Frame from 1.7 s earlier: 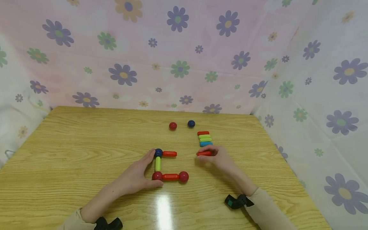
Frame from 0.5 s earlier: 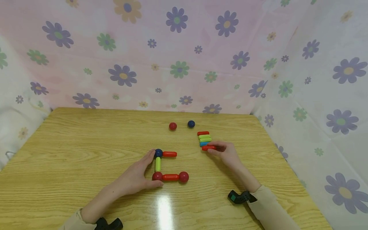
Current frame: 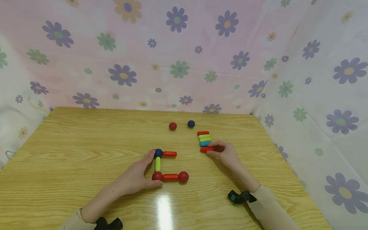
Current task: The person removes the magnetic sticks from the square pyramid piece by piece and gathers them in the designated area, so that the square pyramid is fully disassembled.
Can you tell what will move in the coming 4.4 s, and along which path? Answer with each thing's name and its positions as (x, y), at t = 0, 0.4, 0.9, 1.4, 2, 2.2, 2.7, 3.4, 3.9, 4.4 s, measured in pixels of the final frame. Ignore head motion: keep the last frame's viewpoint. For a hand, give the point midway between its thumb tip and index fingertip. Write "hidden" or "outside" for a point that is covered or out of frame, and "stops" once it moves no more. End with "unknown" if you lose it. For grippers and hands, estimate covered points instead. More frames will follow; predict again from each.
right hand: (211, 150) (211, 150) (213, 149) (214, 148) (214, 148) (215, 145) (192, 150) (170, 154) (167, 156) (167, 156)

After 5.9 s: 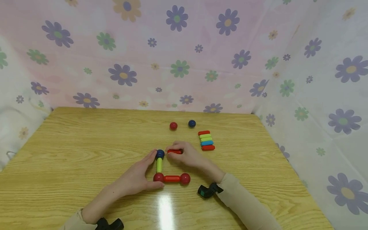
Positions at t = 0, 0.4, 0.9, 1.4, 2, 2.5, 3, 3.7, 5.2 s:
red magnetic stick: (175, 151) (186, 152) (202, 155) (207, 156) stops
right hand: (170, 154) (182, 153) (203, 156) (209, 158) (211, 157) (211, 156) (204, 156) (183, 183) (182, 178)

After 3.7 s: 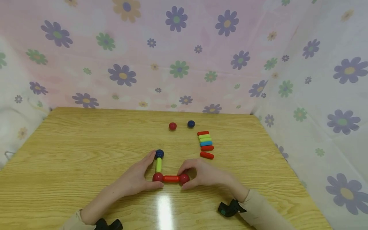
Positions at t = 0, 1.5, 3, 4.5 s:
red magnetic ball: (184, 179) (183, 175) (180, 132) (179, 132)
right hand: (183, 184) (181, 178) (181, 131) (180, 133)

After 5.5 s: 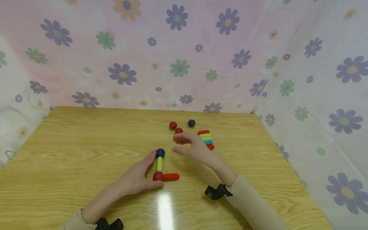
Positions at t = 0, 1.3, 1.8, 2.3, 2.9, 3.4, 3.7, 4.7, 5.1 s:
red magnetic stick: (171, 177) (170, 177) (171, 176) (171, 176) (177, 172) (193, 162) (196, 160) hidden hidden
right hand: (176, 144) (166, 180) (165, 180) (165, 181) (172, 176) (190, 164) (193, 162) (175, 154) (163, 157)

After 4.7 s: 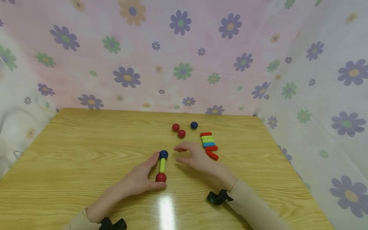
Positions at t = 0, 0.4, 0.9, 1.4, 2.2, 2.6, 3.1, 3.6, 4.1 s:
red magnetic ball: (161, 178) (160, 178) (158, 175) (156, 172) stops
dark blue magnetic ball: (164, 155) (165, 156) (177, 160) (181, 167) (181, 170) (181, 170) (184, 170) (186, 139) (190, 134)
yellow-green magnetic stick: (162, 165) (163, 166) (168, 167) (169, 169) (169, 171) stops
right hand: (178, 156) (166, 158) (176, 163) (179, 170) (178, 173) (178, 173) (179, 171) (186, 141) (191, 134)

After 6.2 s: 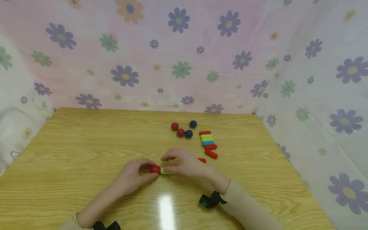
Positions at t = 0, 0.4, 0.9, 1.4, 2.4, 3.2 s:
red magnetic ball: (155, 170) (156, 170) (156, 170) (158, 167) (164, 146) (165, 146)
yellow-green magnetic stick: (165, 171) (168, 170) (168, 170) (181, 170) (186, 165) (186, 165)
left hand: (160, 172) (161, 172) (162, 173) (163, 169) (167, 147) (168, 147)
right hand: (165, 166) (164, 173) (164, 173) (177, 173) (184, 166) (184, 167)

